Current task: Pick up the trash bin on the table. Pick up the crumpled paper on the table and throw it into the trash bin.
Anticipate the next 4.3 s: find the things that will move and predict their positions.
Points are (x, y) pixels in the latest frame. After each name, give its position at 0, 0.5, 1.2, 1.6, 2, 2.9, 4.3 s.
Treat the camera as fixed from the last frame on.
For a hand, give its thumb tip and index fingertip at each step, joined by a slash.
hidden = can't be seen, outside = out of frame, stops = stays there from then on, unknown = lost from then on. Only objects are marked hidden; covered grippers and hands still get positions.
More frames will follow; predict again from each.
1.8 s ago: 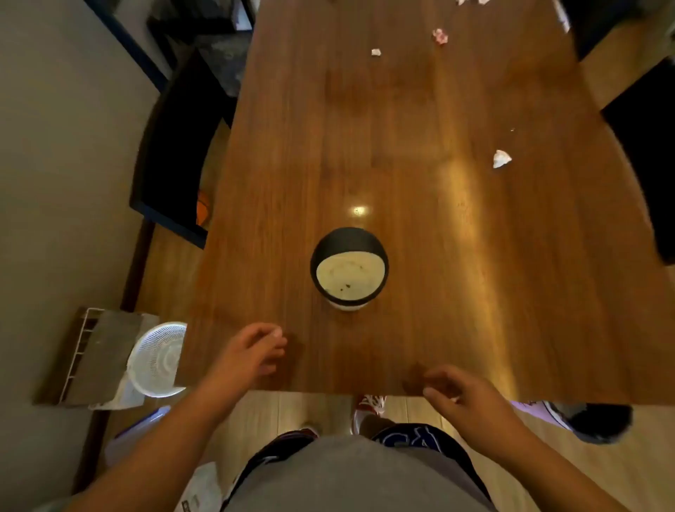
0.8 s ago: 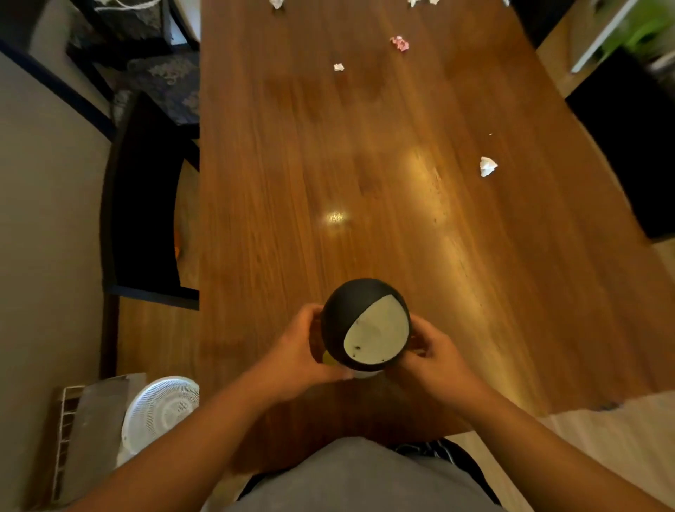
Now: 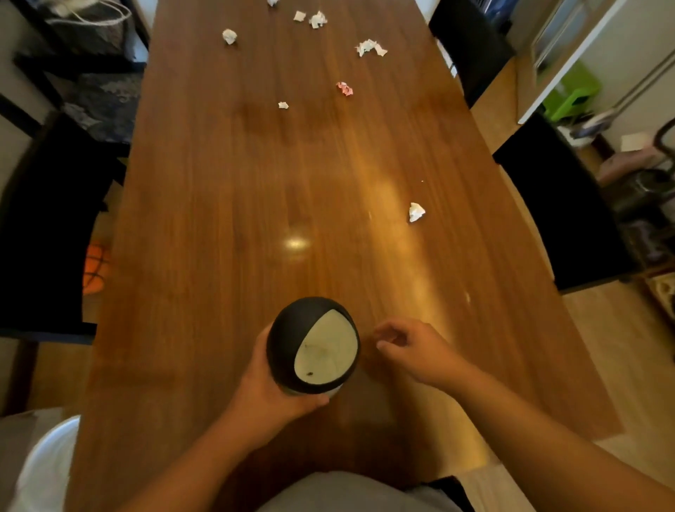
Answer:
small white trash bin with black domed lid: (313, 346) (389, 300) (388, 326) (392, 386) (441, 503) outside outside
crumpled white tissue piece: (416, 212) (419, 211) (442, 320) outside hidden hidden hidden
left hand: (331, 407)/(288, 321) (421, 343)/(361, 285) (412, 370)/(362, 309) (412, 440)/(365, 357) outside/(421, 459) outside outside
right hand: (376, 342)/(369, 330) (413, 220)/(418, 210) (436, 322)/(436, 324) outside outside outside outside

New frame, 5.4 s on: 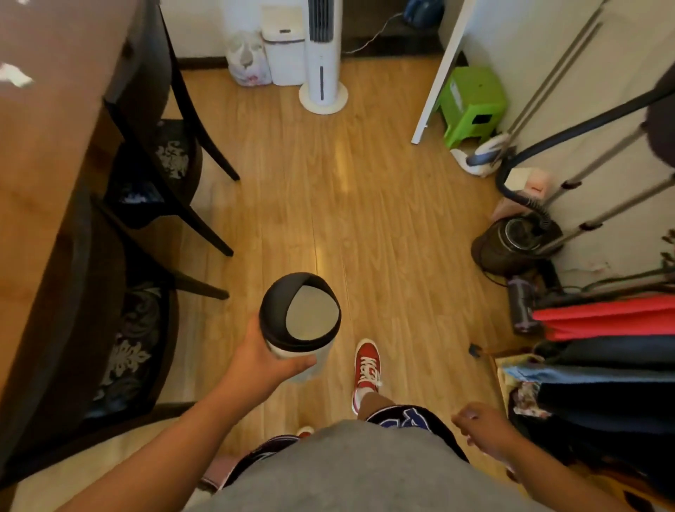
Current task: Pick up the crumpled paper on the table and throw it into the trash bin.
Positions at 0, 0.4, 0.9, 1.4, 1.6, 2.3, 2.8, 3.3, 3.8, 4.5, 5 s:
small white trash bin with black domed lid: (299, 322) (239, 276) (165, 221) (123, 101) (61, 66) outside outside outside outside outside outside
long crumpled white tissue: (14, 75) (14, 75) (14, 75) (14, 75) (14, 75) (14, 75) (7, 80) (37, 66) outside hidden hidden
left hand: (316, 361)/(280, 300) (267, 299)/(214, 267) (193, 223)/(142, 224) (152, 115)/(94, 95) (94, 65)/(34, 71) outside outside outside (16, 7)/outside outside outside
right hand: (456, 422)/(466, 433) (393, 273)/(401, 277) (291, 184)/(300, 189) (273, 123)/(279, 127) (196, 61)/(195, 64) (21, 63)/outside (16, 77)/(6, 86) (38, 69)/(39, 68) outside outside outside

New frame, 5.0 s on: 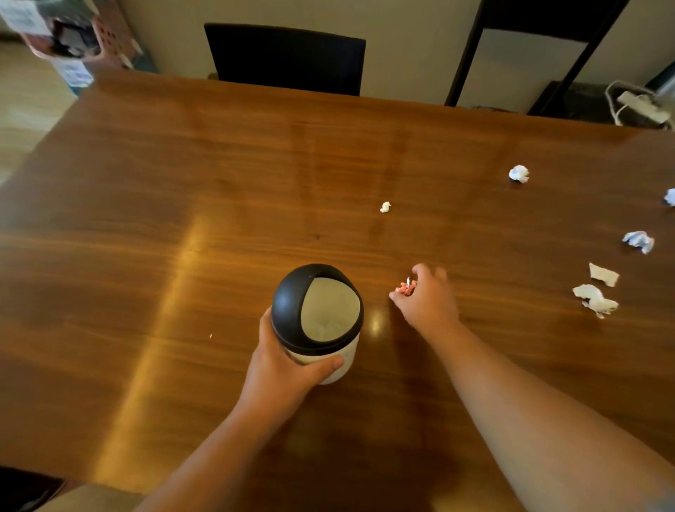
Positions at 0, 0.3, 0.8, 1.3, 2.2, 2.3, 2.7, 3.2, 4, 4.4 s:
small white trash bin with black domed lid: (317, 319) (316, 299) (322, 277) (314, 259) (315, 307) (325, 334) (398, 398) (480, 419) outside outside
crumpled pink paper: (406, 286) (404, 289) (422, 186) (310, 264) hidden hidden hidden hidden hidden hidden
tiny white paper wad: (385, 207) (385, 207) (385, 207) (385, 207) (398, 344) (412, 383) (573, 396) hidden hidden hidden
left hand: (343, 367)/(290, 299) (338, 345)/(294, 284) (344, 315)/(299, 261) (334, 293)/(291, 247) (338, 359)/(293, 288) (349, 394)/(302, 311) (417, 474)/(365, 354) outside/(441, 369) outside/(613, 399) outside/(643, 405)
right hand: (391, 292)/(412, 271) (393, 288)/(393, 284) (396, 174)/(403, 157) (380, 224)/(388, 212) (390, 347)/(385, 340) (402, 384)/(398, 380) (540, 404)/(542, 374) (578, 469)/(573, 440) outside outside

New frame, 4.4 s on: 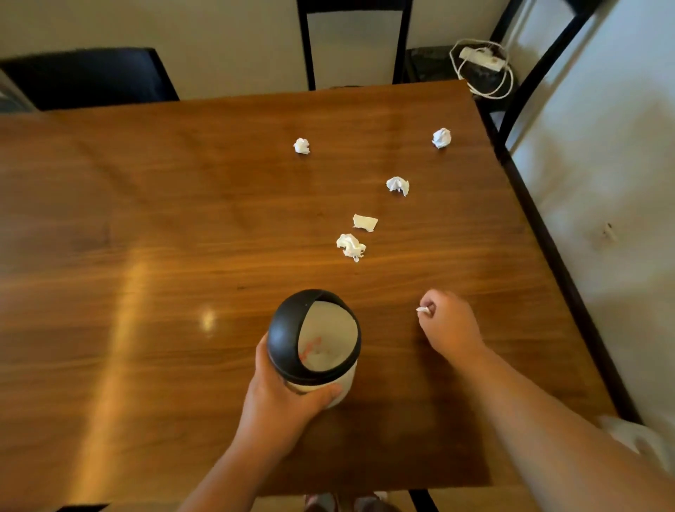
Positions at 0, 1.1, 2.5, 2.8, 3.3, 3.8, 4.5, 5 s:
small white trash bin with black domed lid: (314, 344) (251, 271) (223, 260) (219, 274) (250, 342) (384, 500) outside outside
flat white paper scrap: (365, 223) (365, 223) (363, 221) (357, 234) (372, 337) hidden hidden hidden
left hand: (342, 397)/(282, 327) (274, 308)/(226, 255) (253, 294)/(195, 251) (245, 306)/(197, 265) (263, 395)/(232, 318) outside/(362, 422) outside outside
right hand: (422, 310)/(421, 313) (342, 252)/(347, 230) (354, 229)/(358, 208) (357, 237)/(353, 231) (362, 332)/(355, 335) unknown

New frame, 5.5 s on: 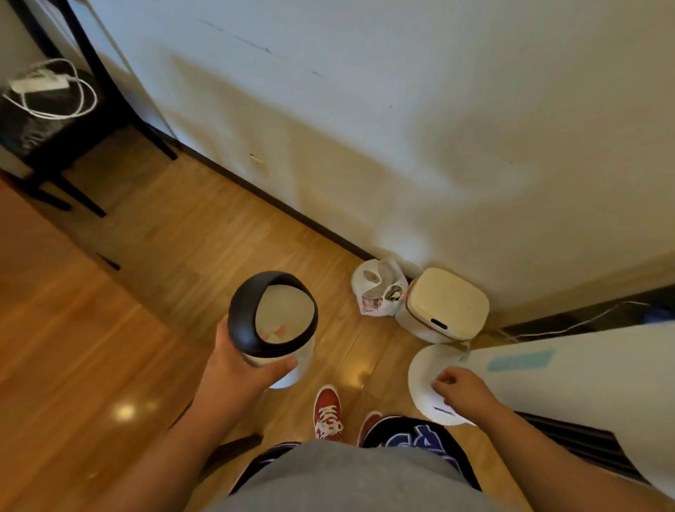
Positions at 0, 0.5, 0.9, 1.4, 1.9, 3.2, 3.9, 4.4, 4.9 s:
small white trash bin with black domed lid: (273, 323) (280, 191) (171, 242) (84, 163) (22, 97) outside outside outside outside
left hand: (293, 366)/(248, 305) (304, 210)/(251, 185) (208, 246)/(142, 251) (115, 159)/(59, 176) (51, 90)/outside outside outside outside outside
right hand: (434, 386)/(437, 392) (426, 278)/(433, 283) (297, 190)/(303, 194) (260, 144)/(260, 138) (197, 110)/(203, 111) outside outside outside outside

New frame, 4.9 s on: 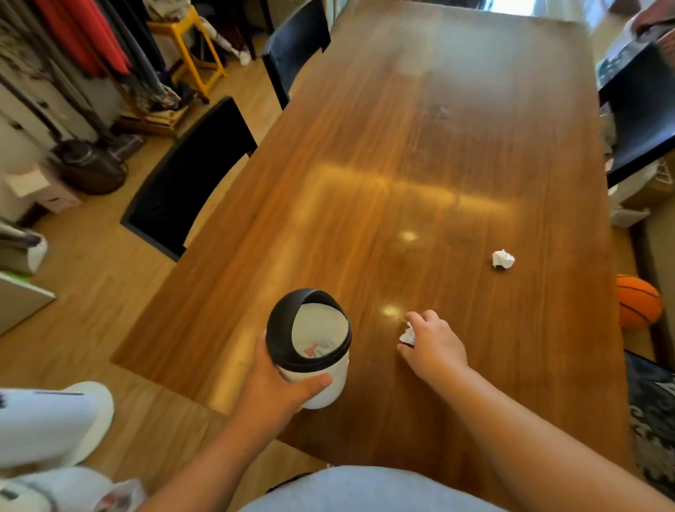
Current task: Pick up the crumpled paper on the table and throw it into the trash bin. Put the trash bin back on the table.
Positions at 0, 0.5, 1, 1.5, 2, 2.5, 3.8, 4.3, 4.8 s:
small white trash bin with black domed lid: (309, 343) (326, 331) (406, 293) (411, 267) (406, 269) (405, 318) (423, 373) (453, 401) (439, 405)
loosely crumpled white paper ball: (408, 335) (457, 298) (420, 286) hidden hidden hidden hidden hidden hidden
small crumpled white paper ball: (503, 259) (503, 259) (503, 259) (502, 260) (484, 293) (514, 329) hidden hidden hidden
left hand: (332, 380)/(290, 321) (342, 370)/(309, 310) (422, 332)/(388, 268) (427, 303)/(392, 245) (425, 305)/(385, 249) (419, 361)/(385, 292) (438, 432)/(405, 340) (453, 459)/(436, 361) (435, 465)/(418, 374)
right hand: (398, 340)/(405, 314) (441, 299)/(449, 283) (425, 289)/(433, 248) (493, 265)/(511, 242) (485, 285)/(487, 282) (509, 340)/(516, 313) (508, 479)/(543, 451) (517, 492)/(547, 460) (522, 500)/(548, 462)

